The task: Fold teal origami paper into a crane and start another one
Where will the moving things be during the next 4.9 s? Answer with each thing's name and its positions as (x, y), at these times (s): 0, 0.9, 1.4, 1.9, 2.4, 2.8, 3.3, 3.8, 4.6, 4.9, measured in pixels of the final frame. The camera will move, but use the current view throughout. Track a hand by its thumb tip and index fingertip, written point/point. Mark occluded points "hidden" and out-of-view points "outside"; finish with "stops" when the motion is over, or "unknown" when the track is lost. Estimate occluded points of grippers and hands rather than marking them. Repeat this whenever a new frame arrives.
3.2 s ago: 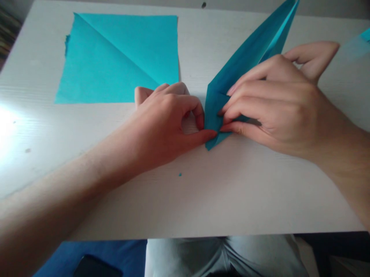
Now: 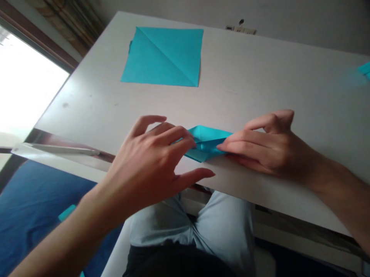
partly folded teal origami paper: (205, 143) (209, 155) (209, 155) (213, 153) (219, 151) (216, 152) (214, 151) (212, 152) (215, 149) (215, 152)
left hand: (213, 170)/(195, 154) (194, 138)/(216, 133) (197, 140)/(216, 134) (201, 137)/(209, 141) (194, 140)/(212, 139) (190, 141)/(210, 140) (185, 142)/(209, 137) unknown
right hand: (232, 145)/(219, 149) (239, 151)/(229, 150) (239, 151)/(219, 144) (249, 151)/(233, 160) (245, 166)/(225, 161) (244, 165)/(224, 159) (242, 165)/(230, 157) (238, 167)/(232, 156) (238, 166)/(234, 152) (236, 168)/(233, 153)

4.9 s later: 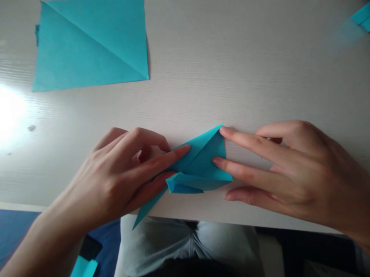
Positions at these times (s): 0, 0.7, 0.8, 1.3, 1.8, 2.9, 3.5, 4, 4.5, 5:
partly folded teal origami paper: (195, 167) (196, 172) (197, 172) (196, 175) (197, 175) (197, 175) (194, 183) (193, 183) (194, 182) (196, 180)
left hand: (159, 161)/(183, 149) (173, 165)/(194, 145) (173, 163)/(194, 145) (174, 162)/(193, 145) (175, 161)/(194, 144) (175, 166)/(195, 147) (174, 169)/(195, 146) stops
right hand: (225, 178)/(219, 160) (223, 182)/(220, 165) (223, 182)/(220, 166) (225, 181)/(221, 166) (224, 182)/(221, 167) (227, 186)/(222, 165) (243, 182)/(199, 144) (232, 193)/(195, 138) (235, 196)/(197, 134) (233, 173)/(208, 117)

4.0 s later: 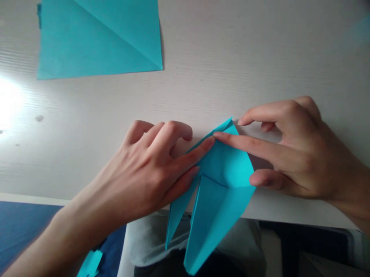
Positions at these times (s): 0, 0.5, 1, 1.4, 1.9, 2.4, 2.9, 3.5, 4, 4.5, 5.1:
partly folded teal origami paper: (212, 177) (213, 176) (213, 174) (213, 174) (212, 172) (210, 170) (228, 153) (236, 144) (240, 144) (242, 143) (231, 134)
left hand: (191, 163)/(211, 141) (192, 165)/(211, 142) (189, 163)/(210, 141) (195, 167)/(210, 142) (163, 187)/(195, 169) (157, 218)/(183, 191) (185, 197)/(212, 192) (220, 179)/(222, 152) (216, 176)/(226, 147) (219, 187)/(224, 173) (224, 188)/(227, 170)
right hand: (256, 186)/(213, 132) (260, 189)/(213, 128) (258, 166)/(222, 111) (256, 185)/(216, 120) (257, 179)/(214, 120) (254, 190)/(213, 119) (299, 147)/(235, 98) (298, 145)/(243, 99) (272, 174)/(241, 107) (255, 179)/(236, 140) (236, 154)/(223, 116)

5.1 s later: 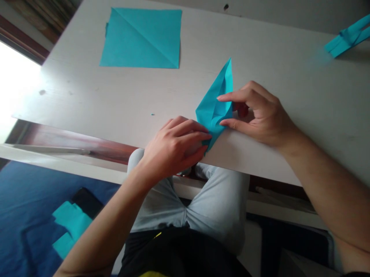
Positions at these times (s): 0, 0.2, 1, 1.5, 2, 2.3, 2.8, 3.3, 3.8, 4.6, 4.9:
partly folded teal origami paper: (215, 110) (215, 108) (229, 102) (235, 98) (238, 99) (241, 99) (245, 103) (237, 108) (227, 113) (222, 115) (221, 117)
left hand: (207, 146)/(212, 140) (209, 146)/(216, 130) (225, 130)/(223, 128) (228, 118)/(227, 117) (233, 115)/(223, 114) (233, 117)/(231, 113) (243, 119)/(243, 108) (229, 123)/(223, 112) (208, 120)/(207, 127) (203, 147)/(222, 137) (203, 146)/(220, 131)
right hand: (218, 123)/(212, 100) (216, 126)/(213, 96) (229, 125)/(226, 118) (247, 103)/(237, 98) (237, 111)/(240, 102) (245, 103)/(237, 105) (246, 107)/(241, 106) (238, 111)/(236, 112) (232, 111)/(231, 117) (227, 112)/(228, 117) (225, 114)/(227, 121)

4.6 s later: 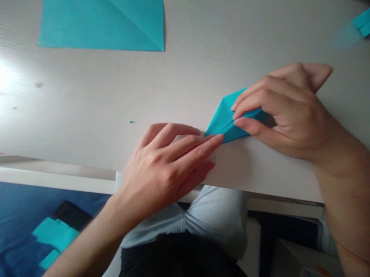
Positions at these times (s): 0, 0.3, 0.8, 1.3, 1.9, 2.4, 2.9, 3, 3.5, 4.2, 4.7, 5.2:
partly folded teal origami paper: (228, 119) (226, 121) (226, 122) (226, 122) (225, 122) (226, 122) (225, 123) (225, 123) (252, 110) (246, 114) (249, 115) (233, 121)
left hand: (203, 161)/(228, 148) (203, 160)/(227, 143) (201, 160)/(224, 149) (201, 161)/(220, 147) (207, 157)/(216, 154) (205, 161)/(215, 157) (209, 164)/(221, 146) (207, 168)/(217, 147) (216, 184)/(220, 146) (217, 184)/(227, 147) (216, 165)/(219, 150) (216, 172)/(224, 151)
right hand: (234, 116)/(234, 120) (231, 117)/(232, 124) (230, 118)/(227, 126) (230, 118)/(228, 129) (229, 121)/(228, 127) (229, 122)/(228, 128) (229, 121)/(225, 126) (229, 121)/(224, 123) (229, 166)/(220, 143) (242, 166)/(239, 133) (268, 123)/(269, 82) (217, 126)/(234, 107)

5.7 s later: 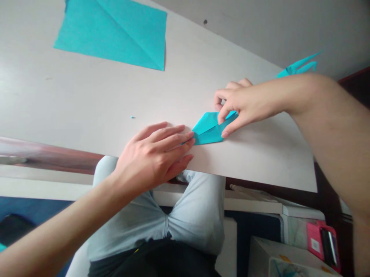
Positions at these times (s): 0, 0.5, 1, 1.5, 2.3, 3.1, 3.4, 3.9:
left hand: (190, 155)/(196, 146) (213, 165)/(215, 137) (216, 167)/(215, 139) (216, 173)/(220, 133) (219, 179)/(215, 138) (216, 174)/(215, 139) (218, 176)/(215, 138) (220, 176)/(215, 139)
right hand: (218, 132)/(225, 128) (220, 145)/(224, 137) (220, 128)/(221, 131) (220, 138)/(222, 136) (217, 130)/(226, 135) (218, 132)/(224, 133) (218, 132)/(224, 132) (217, 131)/(222, 125)

